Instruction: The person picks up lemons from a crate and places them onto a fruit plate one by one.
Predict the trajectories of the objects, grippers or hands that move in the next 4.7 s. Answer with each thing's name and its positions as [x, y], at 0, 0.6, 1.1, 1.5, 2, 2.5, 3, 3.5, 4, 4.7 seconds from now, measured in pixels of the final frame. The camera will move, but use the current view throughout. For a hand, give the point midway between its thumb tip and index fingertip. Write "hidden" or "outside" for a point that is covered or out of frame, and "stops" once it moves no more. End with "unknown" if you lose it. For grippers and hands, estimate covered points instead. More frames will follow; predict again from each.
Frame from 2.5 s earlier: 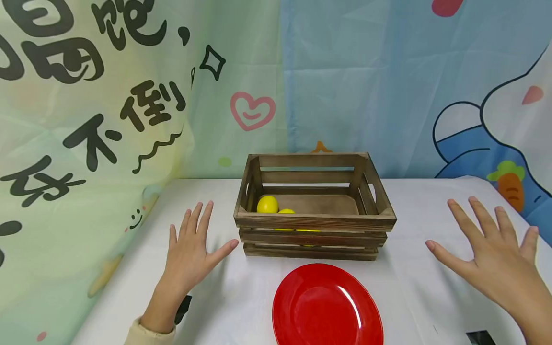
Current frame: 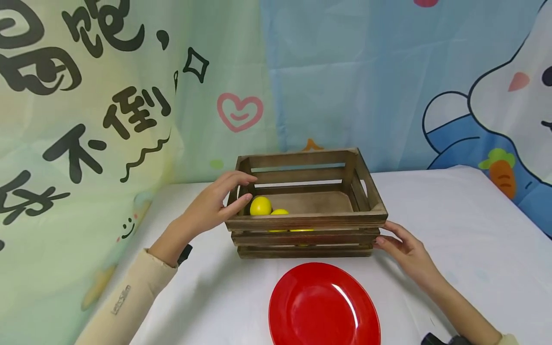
yellow lemon: [260, 207] [260, 207] [260, 207] [260, 207] [260, 207] [260, 207] [259, 208] [257, 210] [264, 206] [278, 187]
left hand: [265, 190] [274, 195] [277, 199] [278, 202] [276, 200] [282, 203] [275, 212] [271, 214] [278, 213] [294, 192]

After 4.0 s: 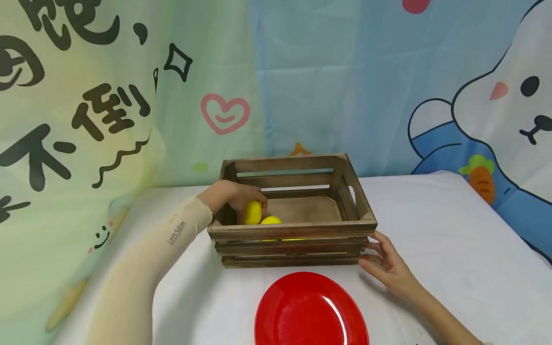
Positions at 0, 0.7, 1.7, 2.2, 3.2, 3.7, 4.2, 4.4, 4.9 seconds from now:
yellow lemon: [251, 213] [266, 193] [271, 191] [291, 211] [321, 290] [327, 331] outside outside outside
left hand: [265, 219] [282, 197] [288, 191] [305, 210] [340, 291] [345, 332] outside outside outside

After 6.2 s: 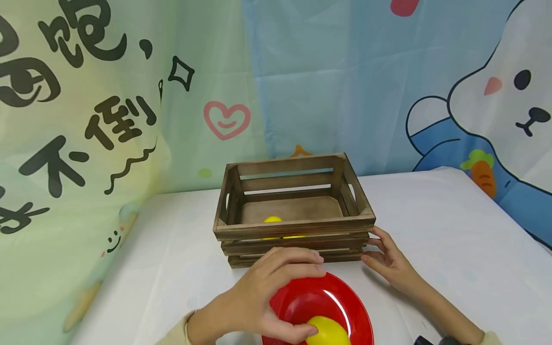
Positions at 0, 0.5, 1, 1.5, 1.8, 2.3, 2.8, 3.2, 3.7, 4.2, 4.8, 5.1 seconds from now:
left hand: [328, 297] [306, 247] [289, 200] [282, 206] [278, 202] [281, 197] [290, 206] [291, 211] [291, 215] [287, 223] [282, 224] [283, 225]

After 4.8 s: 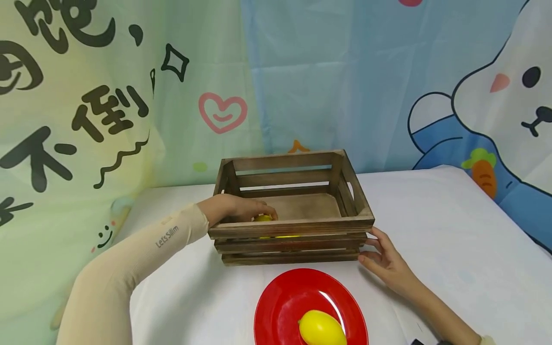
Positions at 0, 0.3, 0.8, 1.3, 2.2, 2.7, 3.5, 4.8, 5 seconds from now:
yellow lemon: [265, 219] [262, 220] [263, 217] [264, 212] [270, 197] [269, 189] [253, 184] [271, 255] [278, 273]
left hand: [279, 222] [280, 223] [277, 221] [280, 218] [287, 199] [286, 191] [270, 187] [287, 260] [296, 276]

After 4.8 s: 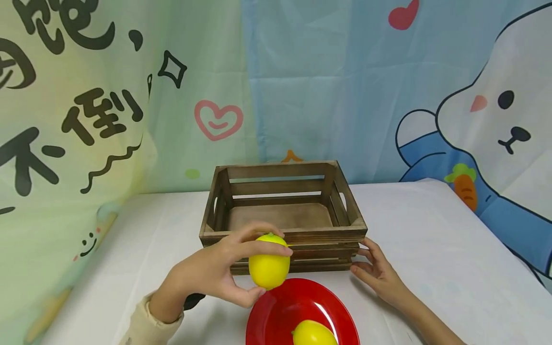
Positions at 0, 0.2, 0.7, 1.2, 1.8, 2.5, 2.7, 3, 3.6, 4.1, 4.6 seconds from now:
yellow lemon: [269, 262] [276, 280] [280, 298] [289, 306] [290, 310] [289, 309] [292, 307] [295, 304] [301, 304] stops
left hand: [285, 268] [293, 284] [298, 293] [306, 308] [308, 311] [308, 312] [309, 309] [310, 305] [306, 297] [304, 289] [301, 272]

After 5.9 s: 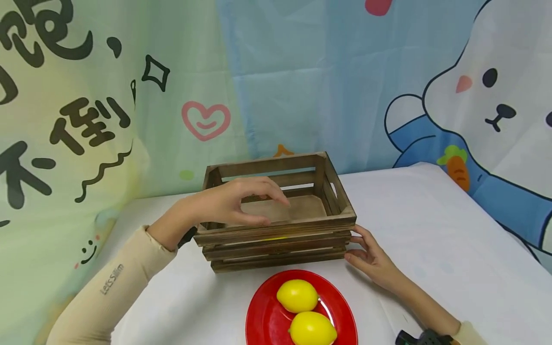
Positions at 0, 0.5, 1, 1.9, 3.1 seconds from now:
left hand: [289, 214] [291, 199] [294, 194] [293, 211] [284, 234]

